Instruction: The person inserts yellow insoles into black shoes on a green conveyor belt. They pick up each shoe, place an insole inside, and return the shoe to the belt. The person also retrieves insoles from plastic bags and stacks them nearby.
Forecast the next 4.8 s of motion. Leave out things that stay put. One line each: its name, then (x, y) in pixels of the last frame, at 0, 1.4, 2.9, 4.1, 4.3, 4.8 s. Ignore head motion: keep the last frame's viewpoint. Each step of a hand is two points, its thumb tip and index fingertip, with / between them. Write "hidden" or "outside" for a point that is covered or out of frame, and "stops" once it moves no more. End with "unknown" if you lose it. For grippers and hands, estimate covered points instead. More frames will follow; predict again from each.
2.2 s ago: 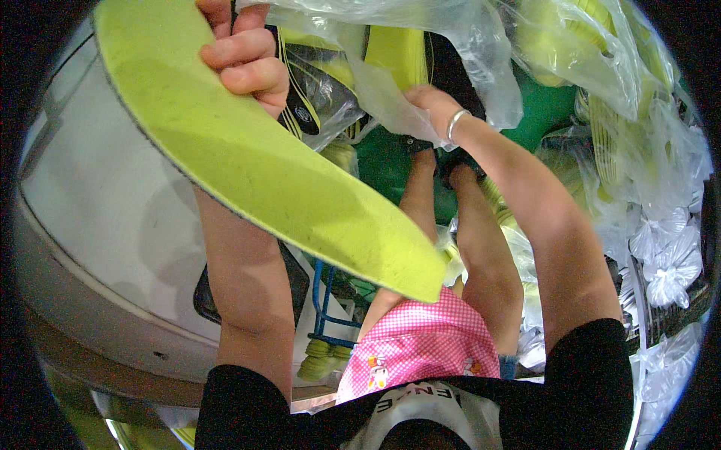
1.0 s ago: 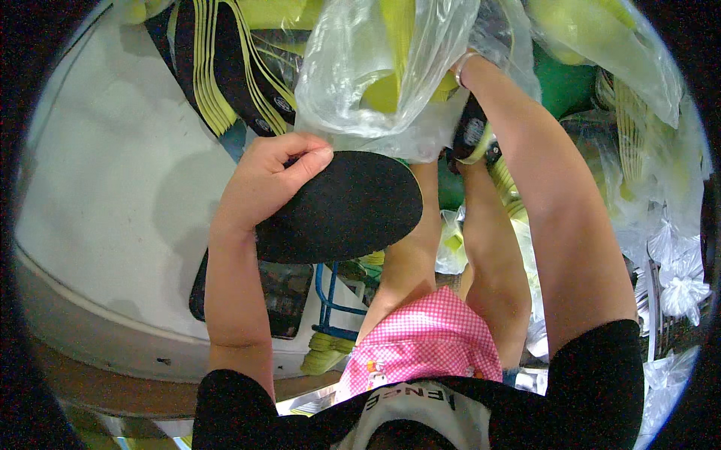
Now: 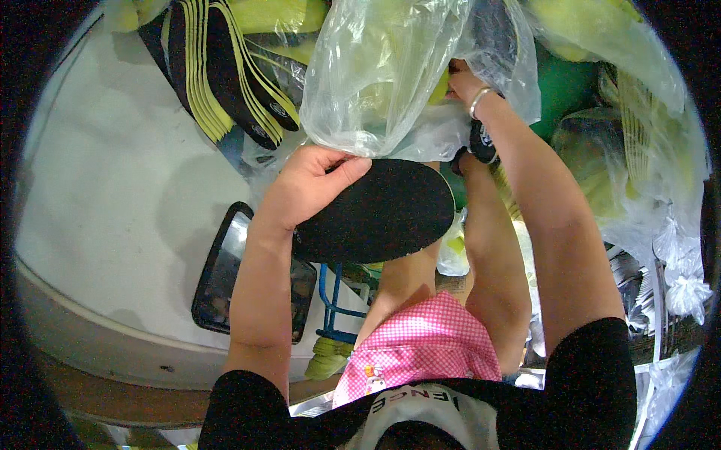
black and yellow insole: (366, 211) (381, 202) (159, 448) (184, 417) (185, 392) (179, 383)
black and yellow insole: (439, 88) (451, 106) (139, 445) (161, 399) (169, 383) hidden
clear plastic bag of insoles: (411, 73) (416, 40) hidden hidden hidden hidden
black shoe: hidden hidden (225, 359) (174, 357) stops
black shoe: hidden hidden (206, 345) (151, 357) stops
left hand: (364, 165)/(370, 157) (368, 140)/(369, 134) (213, 352)/(226, 343) (179, 391)/(174, 374) (224, 411)/(222, 399) (318, 397)/(320, 394)
right hand: (430, 77)/(429, 62) (452, 86)/(453, 80) outside (192, 431)/(163, 412) (199, 412)/(172, 396) (168, 406)/(151, 393)

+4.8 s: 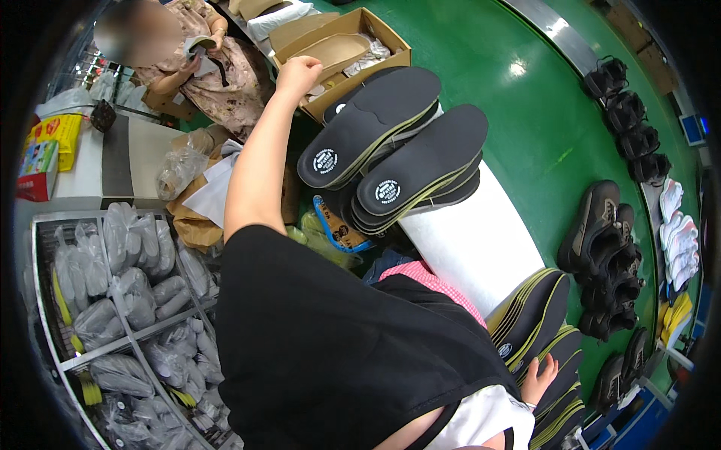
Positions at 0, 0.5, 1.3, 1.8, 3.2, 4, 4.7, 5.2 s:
black and yellow insole: (543, 323) (547, 322) (574, 333) (574, 333) (574, 333) (574, 333) (540, 339) (562, 266)
black and yellow insole: hidden hidden hidden hidden hidden hidden (599, 335) (613, 272)
black-framed eyeglasses: hidden hidden (546, 241) (556, 316) (606, 388) hidden hidden hidden
left hand: (326, 69)/(324, 66) (354, 91)/(353, 88) (532, 222)/(543, 218) (584, 293)/(565, 294) (605, 381)/(636, 360) (647, 379)/(660, 360) (568, 312)/(552, 308) (572, 264)/(575, 266)
right hand: (535, 362)/(548, 357) (523, 361)/(535, 354) (551, 261)/(564, 242) (563, 337)/(568, 331) outside (607, 432)/(621, 426) (543, 346)/(552, 341) (531, 343)/(548, 348)

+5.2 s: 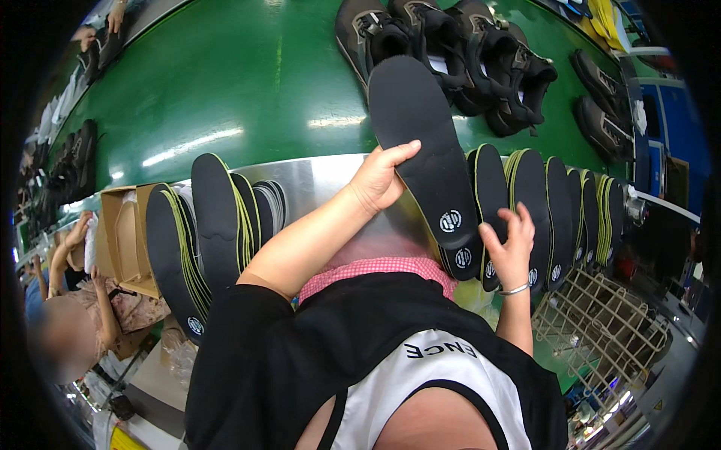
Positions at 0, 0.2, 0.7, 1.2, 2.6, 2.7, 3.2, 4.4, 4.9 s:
black and yellow insole: (419, 146) (426, 120) (450, 97) (410, 134) (382, 111) (381, 111) (367, 122) (366, 128) (344, 102)
black shoe: (363, 43) (363, 43) (360, 57) (352, 70) (349, 82) (346, 82) (344, 80) (343, 88) (333, 81)
left hand: (418, 141)/(430, 131) (432, 130)/(446, 124) (390, 40)/(385, 20) (376, 29)/(373, 31) (359, 44)/(359, 41) (359, 43)/(359, 41) (350, 42)/(351, 40) (341, 47)/(339, 41) (336, 43)/(335, 38)
right hand: (479, 232)/(503, 213) (437, 189)/(466, 151) (467, 120)/(480, 119) (364, 85)/(378, 83) (376, 111)/(392, 110) (370, 109)/(387, 108) (350, 94)/(356, 93) (338, 83)/(340, 75) (348, 155)/(358, 135)

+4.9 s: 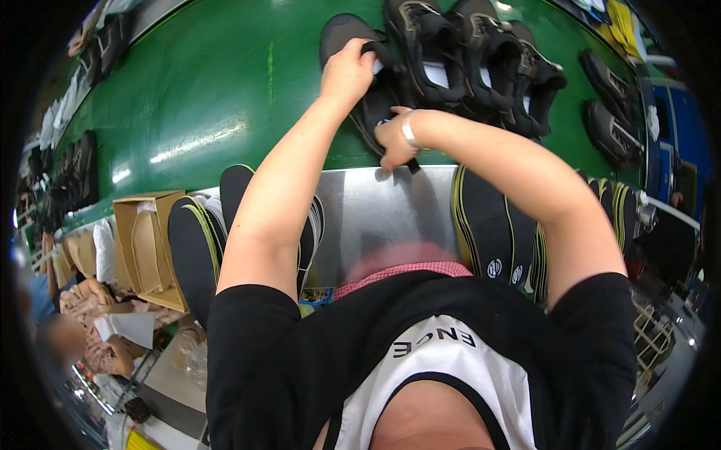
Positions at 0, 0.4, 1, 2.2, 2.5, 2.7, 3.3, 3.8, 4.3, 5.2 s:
black and yellow insole: (379, 112) hidden hidden hidden hidden (254, 99) (254, 99) (254, 99) (254, 99) hidden
black and yellow insole: (522, 238) (522, 238) (511, 211) (471, 106) (426, 119) (416, 133) hidden hidden (394, 96) hidden
black shoe: (366, 90) (313, 92) (246, 82) stops
black shoe: (428, 51) (428, 51) (405, 52) (381, 79) (377, 78) (380, 80) (378, 76) (377, 81) (375, 78) (282, 66)
black shoe: (484, 58) (484, 58) (484, 58) (484, 58) (484, 58) (484, 58) (484, 58) (484, 58) (484, 58) (447, 57)
black shoe: (532, 81) (532, 81) (532, 81) (532, 81) (532, 81) (532, 81) (532, 81) (532, 81) (532, 81) (498, 61)
left hand: (370, 51)/(368, 45) (264, 45)/(266, 35) (405, 65)/(405, 56) (381, 39)/(384, 44) (384, 40)/(385, 45) (382, 41)/(382, 43) (379, 41)/(374, 40) (376, 42)/(372, 39) (370, 39)/(362, 34) (472, 46)/(479, 20)
right hand: (384, 168)/(390, 145) (516, 148)/(523, 123) (504, 242)/(523, 238) (439, 96)/(443, 113) (407, 97)/(413, 96) (398, 107)/(406, 92) (400, 95)/(402, 93) (401, 113)/(400, 106) (407, 140)/(410, 132) (468, 119)/(469, 92)

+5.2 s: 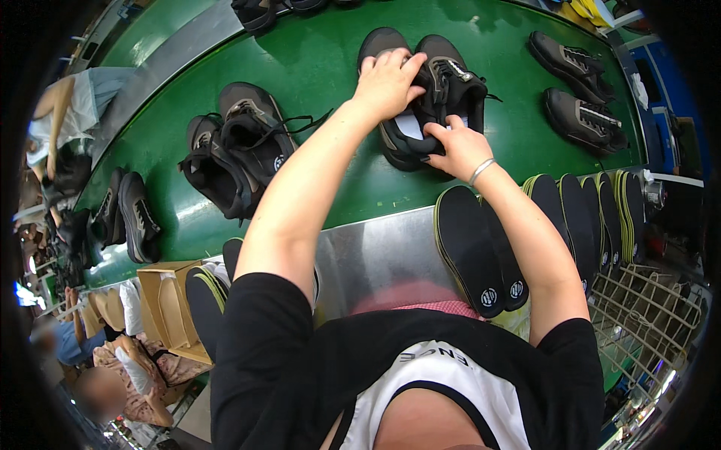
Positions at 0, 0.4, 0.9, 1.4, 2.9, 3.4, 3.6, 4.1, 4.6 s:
black shoe: (397, 103) (407, 114) (407, 113) (409, 106) (442, 101) stops
black shoe: (453, 90) (460, 91) (459, 92) (460, 107) (483, 101) stops
black shoe: (584, 120) (584, 120) (584, 120) (584, 120) (545, 104) (542, 104) stops
left hand: (421, 83)/(421, 54) (408, 71)/(405, 67) (406, 71)/(404, 69) (408, 128)/(371, 93) (432, 118)/(401, 86) (432, 117)/(401, 85) unknown
right hand: (435, 159)/(431, 131) (460, 165)/(449, 140) (458, 165)/(448, 138) (487, 128)/(496, 113) (562, 101)/(558, 78) (556, 89)/(560, 87) (550, 75)/(552, 84) (546, 70)/(549, 80) (545, 71)/(549, 80)

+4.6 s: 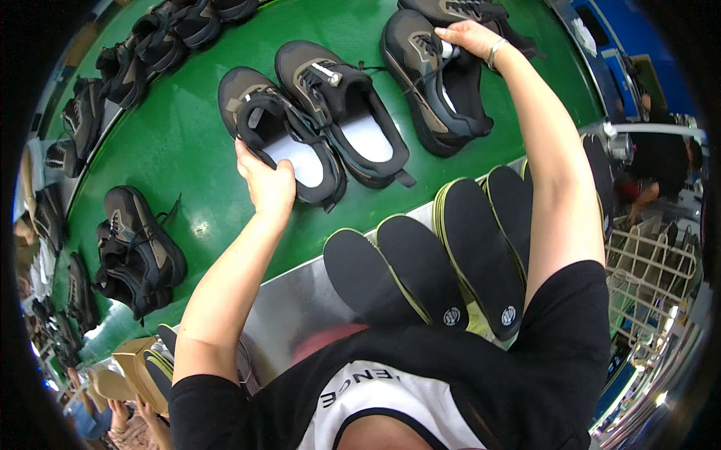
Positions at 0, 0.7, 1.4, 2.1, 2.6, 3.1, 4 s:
clear plastic bag of insoles: hidden hidden hidden (441, 278) (441, 278) (441, 278) (422, 273)
black shoe: (282, 137) hidden hidden (371, 127) (371, 127) hidden hidden
black shoe: (436, 81) hidden hidden (467, 91) (467, 91) hidden hidden
left hand: (282, 160)/(235, 138) (334, 179)/(299, 150) (348, 248)/(335, 228) (328, 245)/(307, 221) (463, 370)/(484, 362) (451, 302)/(457, 289) (472, 307)/(478, 302)
right hand: (435, 36)/(446, 46) (486, 285)/(486, 265) (397, 345)/(427, 312) (451, 363)/(457, 352) (442, 367)/(441, 365) (438, 313)/(441, 307) (421, 282)/(423, 278)

